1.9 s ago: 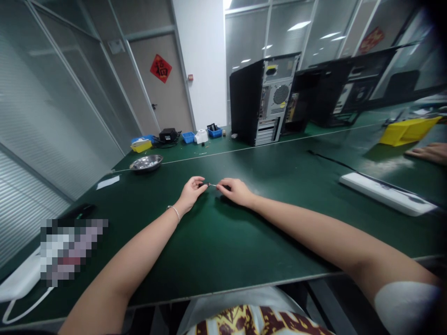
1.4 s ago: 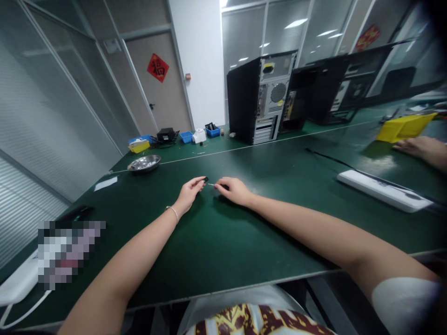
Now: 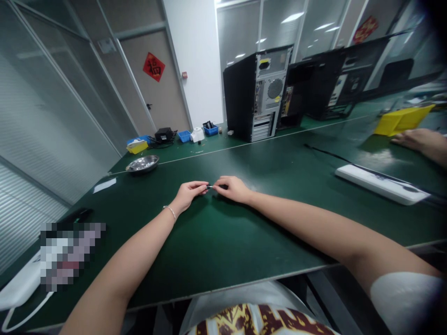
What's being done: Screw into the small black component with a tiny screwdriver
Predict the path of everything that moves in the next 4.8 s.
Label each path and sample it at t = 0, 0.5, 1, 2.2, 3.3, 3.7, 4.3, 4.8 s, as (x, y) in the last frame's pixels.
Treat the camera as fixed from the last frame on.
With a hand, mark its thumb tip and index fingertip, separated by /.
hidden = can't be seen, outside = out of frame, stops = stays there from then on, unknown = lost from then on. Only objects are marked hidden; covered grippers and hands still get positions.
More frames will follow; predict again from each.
left hand: (208, 187)/(208, 183) (206, 185)/(206, 183) (212, 188)/(211, 192) (211, 198)/(211, 186) (211, 197)/(212, 185) (211, 197)/(211, 186) (213, 193)/(204, 183) (214, 193)/(205, 184)
right hand: (214, 188)/(213, 190) (213, 187)/(212, 190) (214, 183)/(213, 187) (220, 200)/(218, 196) (213, 186)/(213, 186) (212, 186)/(214, 186) stops

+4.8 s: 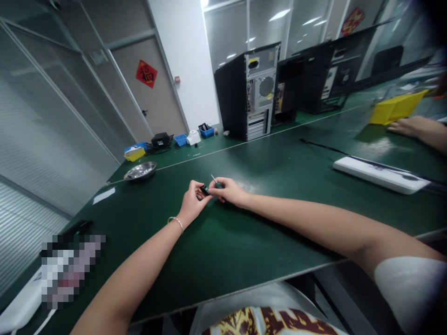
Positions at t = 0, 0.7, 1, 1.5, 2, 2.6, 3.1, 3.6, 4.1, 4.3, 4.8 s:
left hand: (213, 197)/(203, 188) (214, 198)/(205, 188) (214, 197)/(205, 188) (213, 197)/(204, 188) (213, 196)/(206, 187) (213, 196)/(206, 187) (213, 196)/(206, 187) (212, 197)/(206, 188) (212, 193)/(206, 180) (212, 193)/(208, 180) (212, 196)/(208, 185)

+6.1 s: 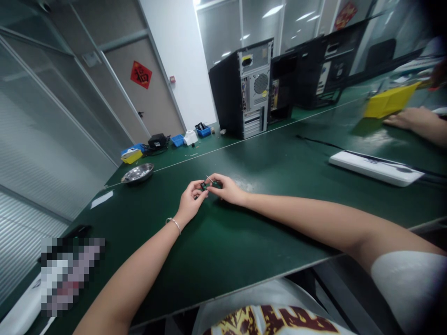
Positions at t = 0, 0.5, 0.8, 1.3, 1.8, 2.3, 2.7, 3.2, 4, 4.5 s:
right hand: (208, 188)/(206, 185) (209, 194)/(202, 189) (209, 192)/(206, 189) (208, 192)/(204, 187) (207, 196)/(202, 189) (211, 191)/(206, 187) (211, 193)/(207, 188) (206, 188)/(207, 184) (212, 188)/(207, 189) (210, 190)/(210, 193)

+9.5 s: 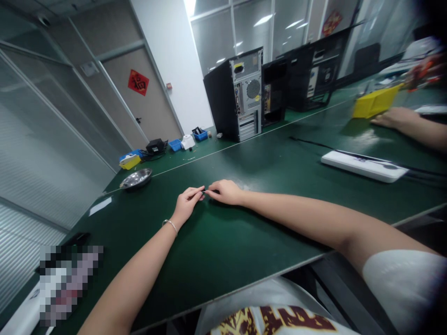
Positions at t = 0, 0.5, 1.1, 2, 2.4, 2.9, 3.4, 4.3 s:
small black component: (202, 191) (202, 191) (199, 199) (199, 199) (200, 194) (201, 193) (197, 190) (200, 194)
tiny screwdriver: (212, 191) (212, 190) (212, 186) (218, 182) (214, 189) (215, 190) (214, 191) (210, 190)
left hand: (202, 193)/(205, 187) (202, 194)/(204, 188) (200, 192)/(202, 192) (206, 204)/(203, 197) (204, 200)/(202, 188) (205, 200)/(202, 189) (201, 195)/(197, 184) (200, 189)/(202, 195)
right hand: (207, 193)/(210, 197) (207, 192)/(210, 197) (207, 187)/(211, 193) (217, 187)/(213, 187) (215, 195)/(209, 194) (216, 198)/(206, 194) (215, 199)/(206, 194) (207, 195)/(197, 180)

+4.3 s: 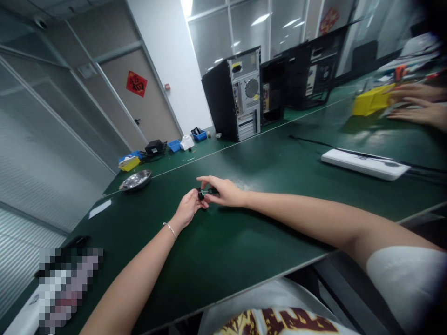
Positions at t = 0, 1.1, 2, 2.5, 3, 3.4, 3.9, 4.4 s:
left hand: (200, 190)/(203, 195) (203, 192)/(205, 187) (203, 192)/(204, 186) (204, 194)/(205, 188) (206, 196)/(207, 190) (204, 193)/(203, 188) (202, 193)/(197, 190) (204, 194)/(205, 186)
right hand: (208, 196)/(197, 181) (206, 194)/(197, 183) (208, 188)/(206, 187) (208, 191)/(210, 194) stops

